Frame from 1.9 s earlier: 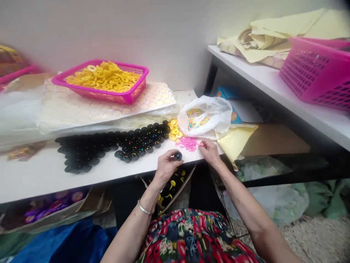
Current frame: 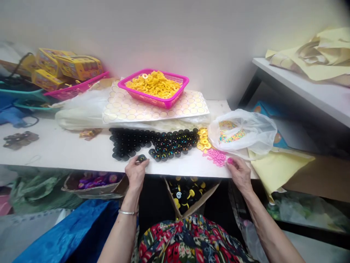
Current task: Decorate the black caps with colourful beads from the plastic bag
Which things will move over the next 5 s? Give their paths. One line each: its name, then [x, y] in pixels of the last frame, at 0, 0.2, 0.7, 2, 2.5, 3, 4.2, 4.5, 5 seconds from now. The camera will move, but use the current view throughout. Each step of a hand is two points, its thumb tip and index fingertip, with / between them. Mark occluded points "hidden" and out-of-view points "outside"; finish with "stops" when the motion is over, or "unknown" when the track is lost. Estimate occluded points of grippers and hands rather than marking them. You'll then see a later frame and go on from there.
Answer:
black cap: [141, 159] [147, 150] [148, 143] [154, 144] stops
small pink scoop: [230, 161] [229, 161] [229, 159] hidden [224, 128] [226, 126] hidden hidden [227, 131]
black cap: hidden hidden hidden hidden hidden hidden [208, 140] [208, 142] [190, 156]
left hand: [149, 159]/[142, 154] [150, 154]/[148, 147] [148, 142]/[147, 141] [153, 138]/[151, 137] unknown
right hand: [229, 162]/[229, 160] [228, 162]/[228, 160] [227, 162]/[228, 157] [214, 135]/[216, 134] [221, 129]/[222, 127] [224, 129]/[223, 127] [215, 139]/[212, 138] [216, 138]/[213, 140] [225, 133]/[227, 133]

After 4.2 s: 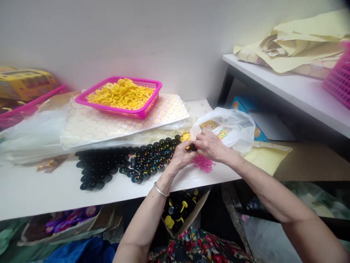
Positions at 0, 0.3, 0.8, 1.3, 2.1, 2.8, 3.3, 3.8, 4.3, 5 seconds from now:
small pink scoop: hidden hidden [210, 134] [206, 137] [200, 141] [200, 141] [200, 141] [212, 137] [208, 137] hidden
black cap: [192, 147] [192, 148] [175, 168] [153, 187] [135, 181] stops
black cap: hidden hidden hidden hidden hidden hidden hidden hidden [145, 144] [191, 136]
left hand: [198, 152]/[199, 145] [200, 153]/[199, 148] [181, 172]/[176, 165] [156, 189]/[152, 184] [132, 192]/[128, 187] [111, 179]/[96, 173] [124, 157]/[123, 155] [131, 150]/[129, 150] [150, 145]/[146, 138] [194, 140]/[195, 135]
right hand: [198, 147]/[195, 146] [198, 146]/[195, 149] [208, 137]/[210, 136] [203, 135]/[203, 132] [128, 155]/[127, 154] [127, 152]/[124, 152] [164, 137]/[166, 136] [211, 136]/[212, 138] [212, 140]/[209, 142] [202, 132]/[200, 133]

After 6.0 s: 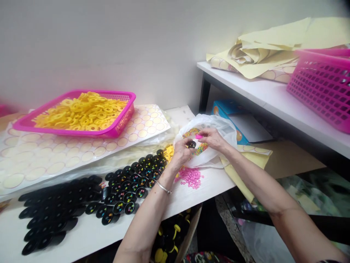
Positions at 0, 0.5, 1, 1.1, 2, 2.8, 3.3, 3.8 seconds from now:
black cap: [107, 192] [107, 192] [107, 192] [107, 192] hidden hidden hidden [167, 192]
small pink scoop: [199, 137] [184, 143] [184, 143] [184, 143] hidden hidden hidden hidden
black cap: [191, 145] [179, 167] [161, 198] stops
left hand: [196, 150]/[195, 143] [181, 175]/[180, 166] [74, 230]/[78, 224] [77, 222]/[84, 215] [91, 214]/[93, 207] [90, 214]/[92, 208] [88, 207]/[89, 200] [94, 200]/[97, 193]
right hand: [197, 138]/[196, 138] [176, 177]/[175, 170] [151, 209]/[152, 197] [151, 208]/[152, 193] [104, 197]/[103, 198] [95, 197]/[93, 203] [165, 202]/[166, 208] [161, 203]/[161, 206]

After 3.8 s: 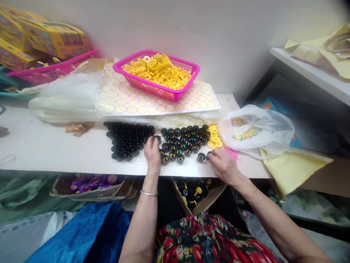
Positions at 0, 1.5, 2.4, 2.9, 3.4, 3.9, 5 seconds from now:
black cap: [210, 155] [210, 156] [210, 156] [213, 154] [190, 171] [189, 175] [169, 186]
black cap: hidden hidden hidden hidden [159, 158] [153, 154] [151, 150]
left hand: [156, 139]/[155, 136] [154, 133]/[153, 134] [159, 135]/[162, 137] [165, 145]/[167, 144] [163, 162]/[161, 154] [156, 156]/[151, 149] [141, 175]/[144, 168]
right hand: [212, 159]/[208, 161] [181, 173]/[180, 164] [217, 162]/[219, 155] [212, 158]/[211, 152] [169, 151]/[167, 148] [186, 180]/[189, 169] [168, 190]/[167, 181]

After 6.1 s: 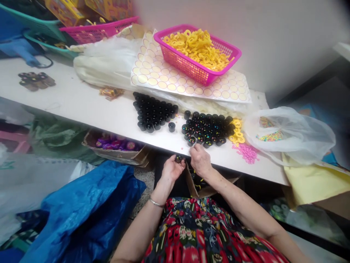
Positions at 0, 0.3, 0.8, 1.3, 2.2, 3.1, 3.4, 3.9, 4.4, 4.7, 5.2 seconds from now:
black cap: [178, 159] [178, 157] [176, 158] [174, 161] [174, 171] [179, 149] [177, 152] [172, 146] [163, 144] [161, 147] [156, 158]
black cap: [172, 127] [172, 127] [172, 127] [172, 127] [172, 127] [172, 127] [170, 128] [143, 132] stops
left hand: [177, 155]/[179, 153] [178, 154]/[179, 152] [176, 152]/[178, 151] [175, 155]/[175, 157] [155, 163]/[167, 162] [170, 134]/[168, 126] [172, 130]/[171, 125] [149, 133]/[142, 128] [166, 157]/[162, 139] [167, 150]/[163, 142] [162, 161]/[159, 153]
right hand: [194, 153]/[191, 154] [179, 157]/[179, 157] [181, 150]/[176, 147] [176, 165]/[172, 161] [174, 174]/[172, 169] [178, 154]/[179, 152] [176, 156]/[177, 155] [171, 152]/[171, 150] [159, 149]/[161, 146] [177, 121]/[175, 123] [175, 118]/[176, 121]

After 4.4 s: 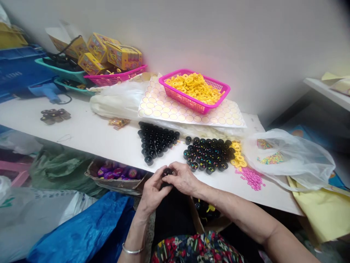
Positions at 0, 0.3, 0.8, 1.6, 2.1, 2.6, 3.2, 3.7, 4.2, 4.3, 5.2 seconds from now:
black cap: [168, 173] [166, 176] [161, 188] [164, 187] [164, 182] [164, 180] [165, 185] [165, 184] [177, 152] [180, 151] [185, 148]
left hand: [171, 187]/[167, 167] [171, 178]/[167, 169] [166, 190]/[163, 181] [169, 189]/[167, 180] [167, 185]/[167, 176] [168, 179]/[168, 182] [172, 184]/[168, 181] [172, 180]/[168, 177] [180, 155]/[180, 151] [182, 154]/[183, 152] [168, 165]/[171, 161]
right hand: [165, 180]/[166, 176] [180, 148]/[179, 149] [178, 144]/[179, 147] [175, 147]/[175, 149] [171, 156]/[171, 157] [166, 179]/[166, 181] [168, 182]/[166, 180] [183, 190]/[181, 190] [211, 180]/[207, 182] [205, 153]/[200, 154] [190, 140]/[187, 141]

